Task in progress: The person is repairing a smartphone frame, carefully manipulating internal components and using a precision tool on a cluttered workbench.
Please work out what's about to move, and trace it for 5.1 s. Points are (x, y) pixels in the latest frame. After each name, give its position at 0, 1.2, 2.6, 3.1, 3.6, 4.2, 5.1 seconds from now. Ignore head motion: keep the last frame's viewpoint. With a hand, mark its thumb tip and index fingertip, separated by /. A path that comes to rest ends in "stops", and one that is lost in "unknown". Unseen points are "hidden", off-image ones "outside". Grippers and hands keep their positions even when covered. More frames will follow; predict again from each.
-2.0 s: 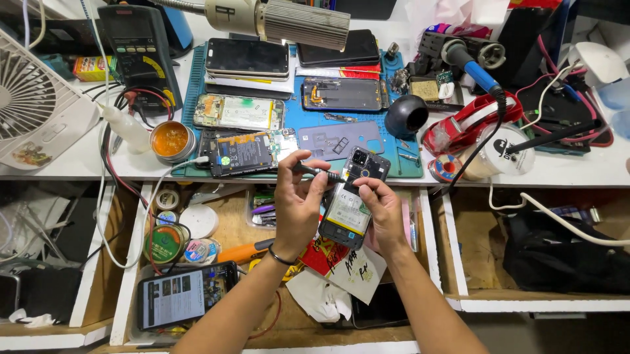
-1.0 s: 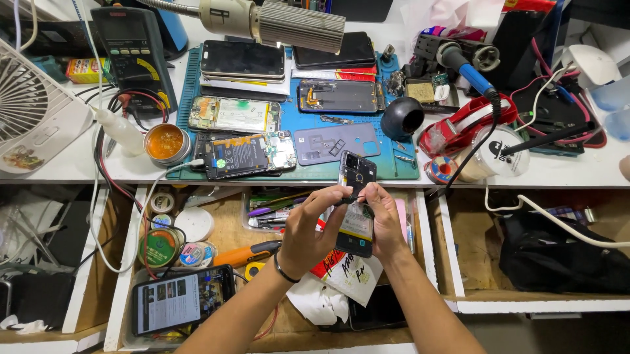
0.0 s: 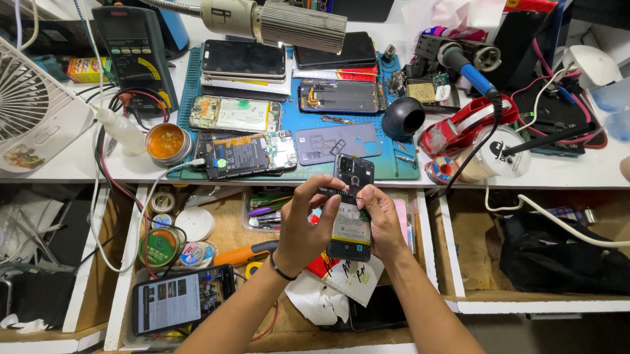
black smartphone with exposed white battery: (352, 206) (336, 217) stops
black precision screwdriver: (333, 192) (319, 186) (344, 162) (347, 165) hidden hidden hidden
left hand: (339, 200)/(330, 177) (324, 192)/(327, 177) (360, 160)/(358, 131) (359, 164)/(366, 139) (356, 158)/(358, 134) (359, 172)/(390, 145) (361, 168)/(381, 145)
right hand: (366, 186)/(363, 206) (338, 211)/(331, 215) (332, 207)/(340, 180) (334, 203)/(338, 185) stops

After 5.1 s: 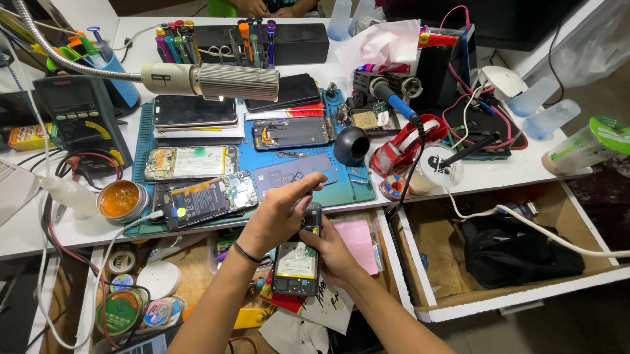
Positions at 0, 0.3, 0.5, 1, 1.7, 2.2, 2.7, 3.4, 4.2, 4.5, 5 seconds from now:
black smartphone with exposed white battery: (298, 250) (298, 249) (297, 249) (298, 249) (298, 249) (307, 244) (304, 246) (304, 247) (308, 236) (310, 235) (315, 236)
black precision screwdriver: hidden (296, 198) hidden hidden hidden (251, 172) (255, 166) (265, 168) (273, 215) (270, 216) (293, 229)
left hand: (314, 197)/(327, 174) (314, 189)/(307, 168) (313, 195)/(323, 170) (307, 189)/(308, 166) (305, 192)/(310, 163) (250, 175)/(248, 152) (255, 166)/(257, 152) (265, 170)/(270, 155) (279, 220)/(266, 200) (270, 220)/(257, 201) (295, 239)/(286, 226)
right hand: (297, 230)/(299, 216) (298, 232)/(298, 217) (297, 232)/(299, 217) (295, 231)/(295, 214) (296, 231)/(298, 216) (306, 232)/(323, 197) (303, 234)/(291, 229) (304, 233)/(292, 231) (306, 221)/(303, 225) (313, 218)/(311, 223) (322, 213)/(321, 231)

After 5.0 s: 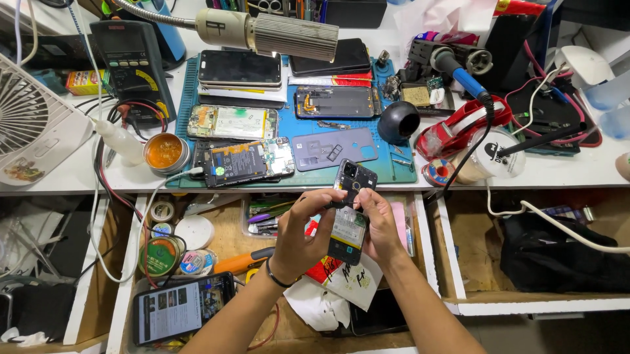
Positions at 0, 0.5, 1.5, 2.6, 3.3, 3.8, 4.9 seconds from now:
black smartphone with exposed white battery: (351, 211) (353, 212) (351, 211) (331, 222) stops
black precision screwdriver: (336, 202) (328, 206) (329, 210) (309, 202) (310, 198) hidden hidden
left hand: (336, 212)/(331, 197) (340, 214)/(345, 209) (344, 218)/(347, 218) (328, 204)/(327, 199) (327, 203)/(334, 196) (359, 160)/(371, 142) (372, 169)/(390, 137)
right hand: (362, 189)/(358, 207) (361, 191)/(358, 210) (362, 190)/(356, 207) (340, 214)/(367, 166) (331, 219)/(343, 171) (334, 212)/(341, 175) (336, 206)/(346, 176)

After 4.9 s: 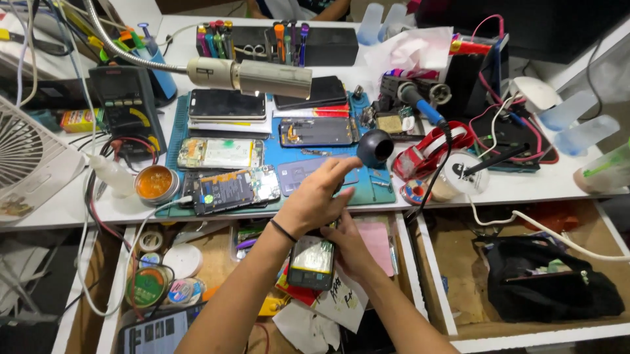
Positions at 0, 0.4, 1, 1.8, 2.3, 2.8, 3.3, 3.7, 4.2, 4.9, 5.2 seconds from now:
black smartphone with exposed white battery: (315, 248) (316, 249) (317, 247) (317, 244) (319, 244) (338, 229) (335, 231) (336, 230) (336, 225) (318, 239) (328, 229)
black precision screwdriver: hidden hidden hidden hidden hidden (279, 153) (289, 154) (292, 157) (274, 167) (255, 174) (256, 168)
left hand: (350, 191)/(364, 161) (346, 198)/(362, 166) (348, 179)/(352, 158) (343, 188)/(364, 163) (340, 183)/(353, 155) (279, 156)/(280, 136) (289, 159)/(294, 142) (294, 162)/(301, 146) (270, 168)/(266, 146) (252, 180)/(240, 157) (253, 173)/(244, 152)
right hand: (319, 227)/(328, 198) (320, 229)/(327, 197) (318, 226)/(323, 201) (321, 228)/(325, 202) (325, 227)/(325, 203) (347, 219)/(334, 202) (345, 220)/(331, 216) (345, 220)/(332, 215) (345, 226)/(335, 229) (327, 244)/(331, 266) (336, 227)/(340, 247)

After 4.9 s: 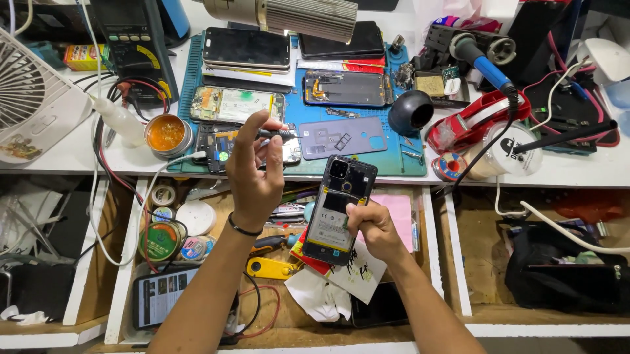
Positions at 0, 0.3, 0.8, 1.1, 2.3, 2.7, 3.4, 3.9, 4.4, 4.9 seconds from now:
black smartphone with exposed white battery: (340, 209) (352, 201) (363, 192) (363, 193) (366, 191) stops
black precision screwdriver: (279, 134) (279, 127) (299, 105) (296, 106) (311, 125) (309, 126) (306, 125) (327, 141) (349, 164) (345, 164)
left hand: (274, 140)/(263, 112) (275, 133)/(267, 107) (299, 110)/(301, 83) (293, 112)/(296, 86) (313, 127)/(321, 107) (312, 128)/(320, 110) (307, 127)/(317, 108) (324, 139)/(322, 116) (348, 167)/(354, 142) (346, 169)/(346, 143)
right hand: (349, 215)/(352, 239) (361, 199)/(364, 221) (374, 194)/(373, 213) (373, 196)/(371, 214) (380, 194)/(375, 205) (378, 194)/(374, 204) (378, 194)/(374, 204) (370, 188)/(360, 180) (365, 181)/(362, 181) (376, 180)/(367, 188)

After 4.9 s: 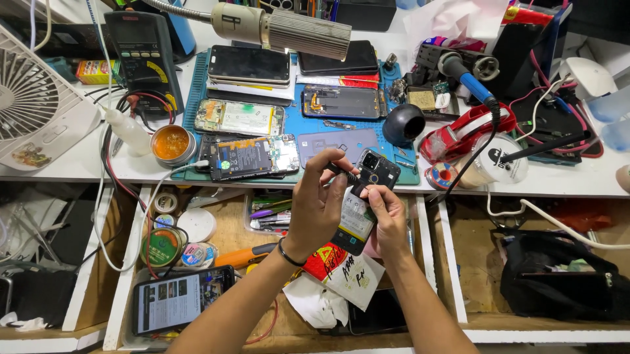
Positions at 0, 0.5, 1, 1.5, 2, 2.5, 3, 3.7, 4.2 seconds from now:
black smartphone with exposed white battery: (364, 202) (364, 202) (359, 203) (365, 201) (363, 203) (354, 203) (355, 202) (354, 205) (348, 210)
black precision screwdriver: (342, 171) (347, 179) (331, 172) (348, 198) (335, 166) (326, 146) (327, 143) (335, 156) (275, 171)
left hand: (343, 176)/(342, 152) (350, 183)/(351, 158) (329, 174)/(326, 152) (333, 211)/(358, 182) (355, 208)/(352, 206) (314, 149)/(314, 154) (321, 144)/(316, 148) (323, 168)/(343, 143) (264, 166)/(250, 145)
right hand: (371, 188)/(363, 196) (374, 189)/(367, 201) (373, 186)/(366, 197) (377, 184)/(367, 194) (379, 186)/(370, 196) (370, 191)/(364, 201) (366, 191)/(362, 198) (356, 195)/(359, 197) (353, 201)/(356, 206)

